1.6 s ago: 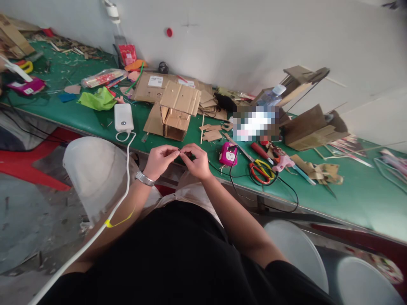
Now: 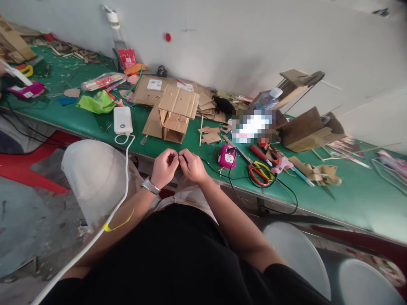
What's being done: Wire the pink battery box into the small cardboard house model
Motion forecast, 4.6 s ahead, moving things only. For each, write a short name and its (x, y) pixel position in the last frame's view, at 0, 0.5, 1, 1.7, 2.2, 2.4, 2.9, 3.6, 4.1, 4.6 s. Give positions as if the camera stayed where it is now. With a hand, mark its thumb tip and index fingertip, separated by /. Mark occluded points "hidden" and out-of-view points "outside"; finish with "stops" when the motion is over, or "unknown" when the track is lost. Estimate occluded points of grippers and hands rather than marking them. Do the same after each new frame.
small cardboard house model: (177, 114) (177, 114) (177, 114) (177, 114) (177, 114) (178, 115) (182, 120) (197, 122) (185, 125) (183, 124)
thin black wire: (179, 155) (178, 155) (179, 155) (180, 156) (187, 146) (192, 143) (195, 142) (205, 145) (196, 143) (194, 145)
left hand: (180, 157)/(177, 158) (180, 156)/(178, 158) (180, 156)/(178, 159) (179, 156)/(178, 158) (175, 139)/(163, 130) (172, 131)/(165, 124) (171, 141)/(168, 130) (179, 144)/(180, 135) (171, 148)/(169, 141) (174, 149)/(169, 143)
right hand: (179, 157)/(179, 159) (178, 157)/(180, 159) (180, 156)/(181, 160) (180, 156)/(182, 160) (187, 147)/(186, 152) (190, 144)/(190, 150) (194, 144)/(192, 149) (202, 148)/(197, 147) (193, 145)/(192, 150) (192, 144)/(191, 150)

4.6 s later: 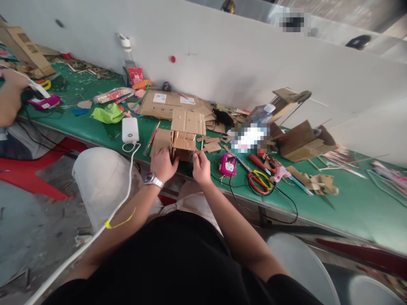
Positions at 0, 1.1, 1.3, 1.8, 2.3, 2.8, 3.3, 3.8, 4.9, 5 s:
thin black wire: (196, 153) (183, 162) (181, 162) (182, 161) (183, 161) (183, 162) (181, 163) (182, 162) (202, 152) (200, 150)
left hand: (177, 157)/(172, 151) (181, 162)/(181, 162) (179, 160)/(179, 160) (180, 161)/(180, 161) (182, 163)/(182, 163) (181, 162)/(181, 163) (179, 162)/(180, 165) (180, 162)/(181, 166) (188, 158)/(188, 151) (189, 155)/(189, 149)
right hand: (194, 153)/(194, 159) (182, 163)/(183, 164) (182, 164)/(182, 164) (183, 163)/(184, 163) (184, 162)/(184, 163) (182, 163)/(183, 163) (180, 166)/(181, 163) (183, 164)/(183, 163) (196, 147)/(193, 146) (194, 144)/(192, 144)

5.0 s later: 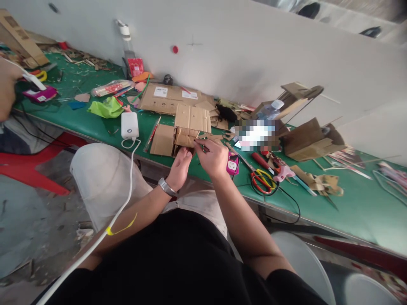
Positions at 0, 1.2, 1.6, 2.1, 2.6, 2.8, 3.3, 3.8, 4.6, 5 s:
thin black wire: (203, 147) (196, 137) (195, 139) (197, 139) (197, 143) (197, 143) (197, 142) (195, 145) stops
left hand: (190, 152)/(191, 146) (187, 142)/(192, 137) (187, 143)/(192, 140) (188, 142)/(192, 141) (190, 145)/(194, 144) (190, 145)/(195, 145) stops
right hand: (197, 142)/(194, 141) (192, 134)/(193, 135) (192, 139)/(189, 135) (194, 137)/(193, 134) (193, 140)/(191, 139) (193, 140)/(194, 142) (195, 140)/(196, 143) (194, 145)/(196, 145) stops

